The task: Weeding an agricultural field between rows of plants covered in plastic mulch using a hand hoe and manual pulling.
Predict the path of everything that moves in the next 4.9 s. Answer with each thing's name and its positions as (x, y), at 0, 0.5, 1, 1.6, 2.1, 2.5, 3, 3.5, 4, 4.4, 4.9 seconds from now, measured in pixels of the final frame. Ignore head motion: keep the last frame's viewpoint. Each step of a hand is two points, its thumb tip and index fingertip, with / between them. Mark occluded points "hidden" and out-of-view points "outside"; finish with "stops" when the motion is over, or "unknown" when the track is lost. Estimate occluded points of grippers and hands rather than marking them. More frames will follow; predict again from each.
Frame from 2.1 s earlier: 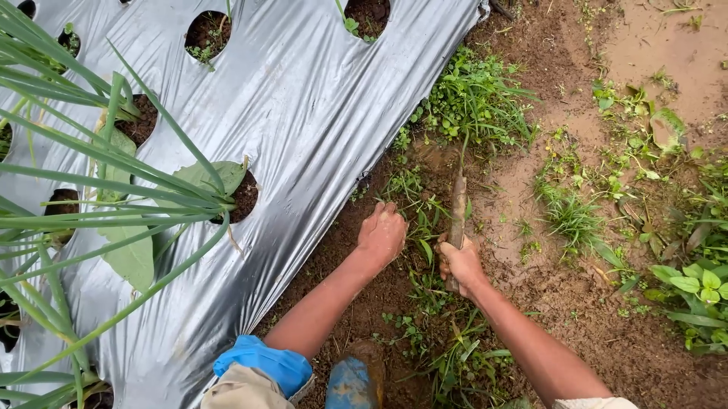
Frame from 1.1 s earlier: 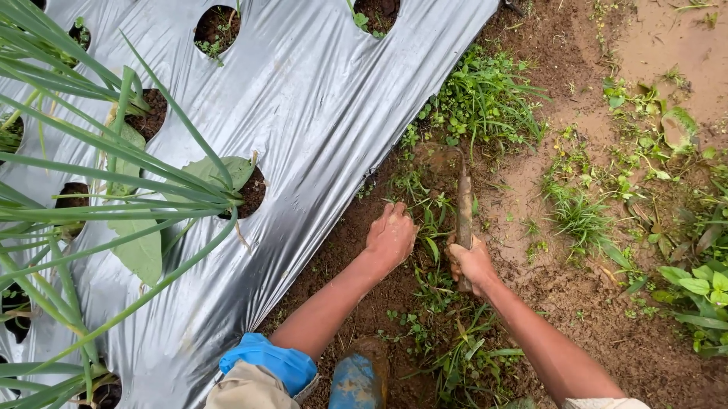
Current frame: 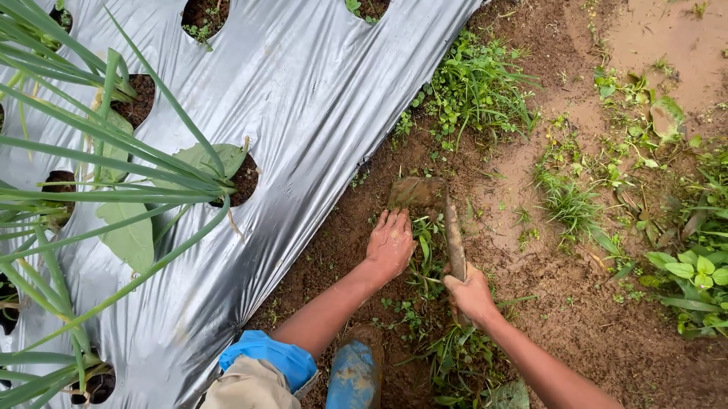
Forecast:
hand hoe with wooden handle: (453, 231) (481, 195) (462, 191) (457, 197) (452, 207) (482, 191) (462, 208) (445, 238) (492, 332) (522, 339) (542, 346)
bunch of green weeds: (437, 284) (437, 284) (437, 284) (437, 284) (437, 284) (437, 284) (437, 284) (437, 284) (484, 401) (484, 373) (477, 355)
left hand: (415, 246)/(405, 221) (410, 246)/(399, 226) (412, 246)/(403, 231) (408, 243)/(407, 231) (405, 245)/(408, 234) (401, 246)/(407, 234) (397, 251)/(407, 238) (405, 254)/(412, 246) (457, 311)/(460, 309) (451, 315)/(455, 310) (463, 308)/(448, 301)
right hand: (450, 283)/(445, 275) (460, 240)/(460, 237) (452, 238)/(453, 236) (450, 245)/(450, 242) (445, 257)/(444, 253) (457, 232)/(454, 230) (449, 254)/(448, 251) (462, 287)/(457, 280) (487, 394)/(485, 381) (501, 395)/(503, 390) (520, 391)/(523, 383)

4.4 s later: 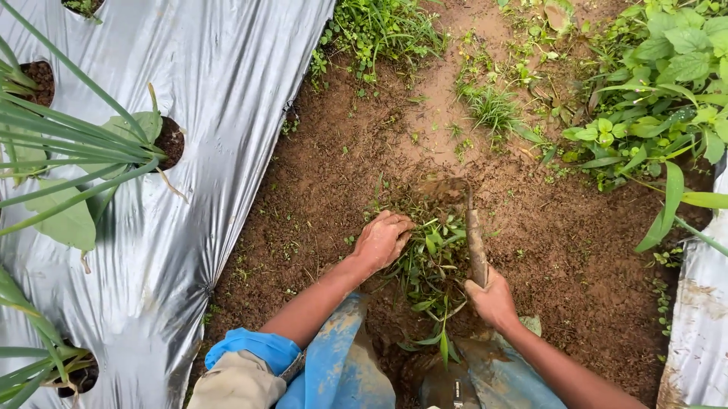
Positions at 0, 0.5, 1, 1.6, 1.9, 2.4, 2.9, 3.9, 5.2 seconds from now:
hand hoe with wooden handle: (474, 236) (490, 235) (455, 216) (479, 243) (489, 224) (484, 236) (516, 242) (508, 235) (461, 244)
bunch of green weeds: (430, 254) (434, 256) (434, 256) (434, 256) (434, 256) (443, 262) (462, 266) (448, 248) (428, 237)
left hand: (410, 235)/(413, 230) (414, 221)/(401, 220) (415, 228)/(374, 191) (427, 222)/(381, 204) (427, 224)/(385, 209) (437, 240)/(400, 229) (451, 251)/(404, 214) (433, 292)/(436, 286) (433, 274)/(381, 230)
right hand: (467, 289)/(469, 285) (479, 279)/(481, 272) (449, 258)/(453, 251) (456, 284)/(462, 282) (468, 259)/(474, 262) (468, 274)/(472, 273) (488, 278)/(496, 283) (485, 271)/(493, 273) (455, 287)/(454, 279)

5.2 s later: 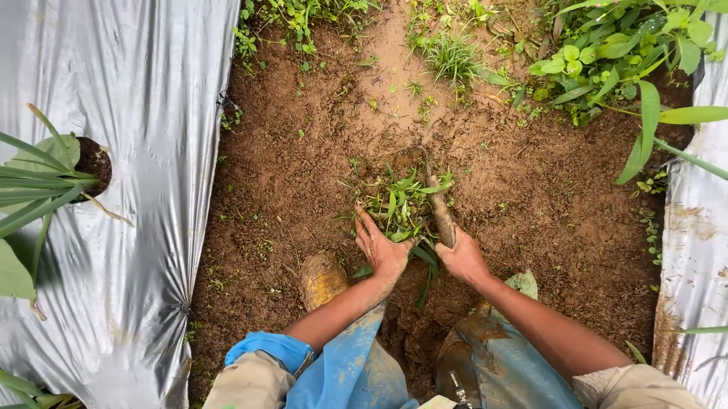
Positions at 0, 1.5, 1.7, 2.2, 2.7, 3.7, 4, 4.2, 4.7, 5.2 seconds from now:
hand hoe with wooden handle: (440, 207) (454, 228) (460, 233) (470, 213) (491, 164) (476, 217) (486, 214) (485, 209) (517, 193) (491, 197)
bunch of green weeds: (403, 207) (420, 204) (426, 202) (417, 205) (430, 194) (445, 193) (458, 183) (452, 182) (453, 177) (449, 172)
left hand: (418, 242)/(358, 208) (435, 231)/(382, 207) (433, 235)/(390, 194) (451, 238)/(386, 227) (444, 221)/(389, 224) (441, 230)/(406, 196) (432, 217)/(414, 166) (436, 220)/(399, 167) (458, 200)/(391, 174) (458, 202)/(390, 176)
right hand: (441, 252)/(439, 244) (447, 274)/(449, 264) (445, 279)/(452, 272) (453, 257)/(472, 248) (472, 207)/(475, 205) (471, 263)/(479, 248) (459, 253)/(481, 245) (461, 251)/(479, 247) (490, 235)/(512, 224) (463, 225)/(465, 219)

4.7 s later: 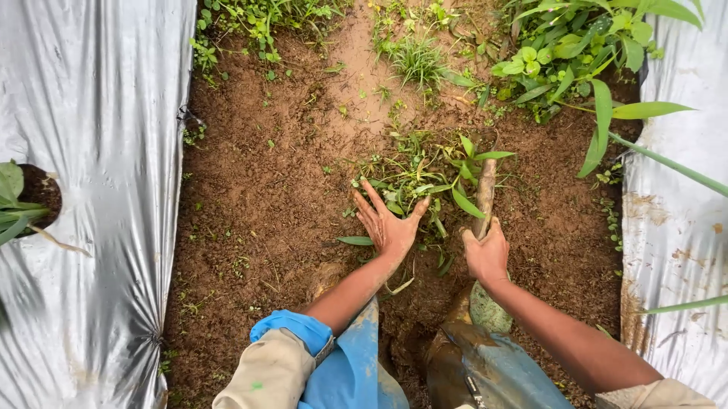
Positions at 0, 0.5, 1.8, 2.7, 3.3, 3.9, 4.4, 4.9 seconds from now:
hand hoe with wooden handle: (486, 191) (461, 196) (424, 241) (663, 336) hidden hidden hidden hidden
bunch of green weeds: (423, 180) (420, 174) (418, 190) (610, 195) hidden hidden hidden hidden
left hand: (430, 202)/(362, 180) (429, 204)/(361, 182) (425, 206)/(370, 171) (508, 222)/(507, 133) unknown
right hand: (463, 233)/(483, 221) (437, 226)/(438, 219) (403, 266)/(408, 261) (614, 378)/(636, 381) unknown

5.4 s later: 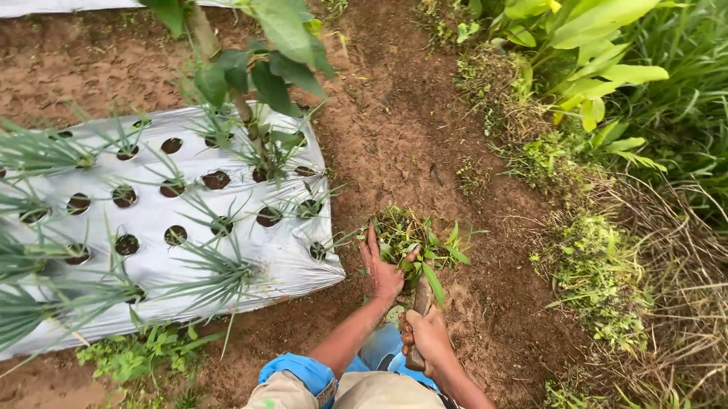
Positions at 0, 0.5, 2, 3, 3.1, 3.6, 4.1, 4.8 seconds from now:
hand hoe with wooden handle: (422, 298) (512, 304) (642, 215) (603, 215) (611, 216) (606, 224) (621, 227) (641, 280)
bunch of green weeds: (414, 239) (484, 252) (574, 222) stops
left hand: (401, 257)/(370, 225) (493, 259)/(471, 219) (619, 206)/(613, 158) (620, 189)/(616, 170) (614, 186)/(611, 173) (617, 184)/(622, 177) (612, 201)/(608, 202) (519, 176)/(524, 163)
right hand: (408, 320)/(414, 319) (494, 313)/(495, 322) (619, 216)/(621, 213) (583, 221)/(593, 226) (589, 224)/(598, 227) (588, 237)/(596, 240) (602, 239)/(609, 242) (626, 283)/(630, 299)

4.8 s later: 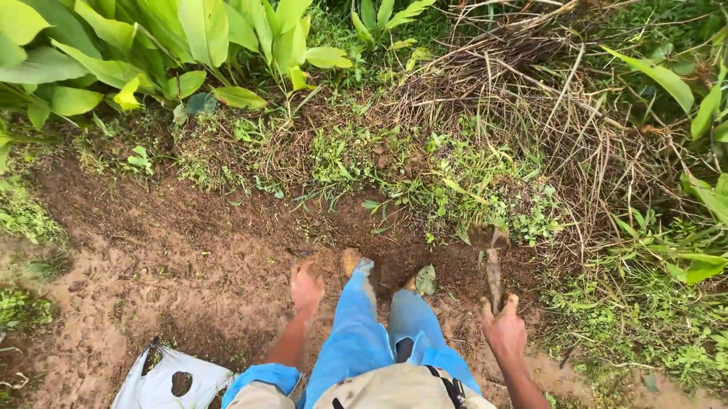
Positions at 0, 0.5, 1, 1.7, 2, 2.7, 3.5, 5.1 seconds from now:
hand hoe with wooden handle: (493, 273) (509, 365) outside outside outside outside outside (289, 395)
left hand: (322, 278)/(313, 259) (306, 291)/(303, 274) (305, 255)/(318, 246) (347, 253)/(344, 249) (378, 254)/(386, 256) (450, 342)/(453, 337) (499, 391)/(498, 383) outside
right hand: (485, 302)/(502, 302) (500, 393)/(523, 385) outside outside outside outside outside (300, 371)/(292, 372)

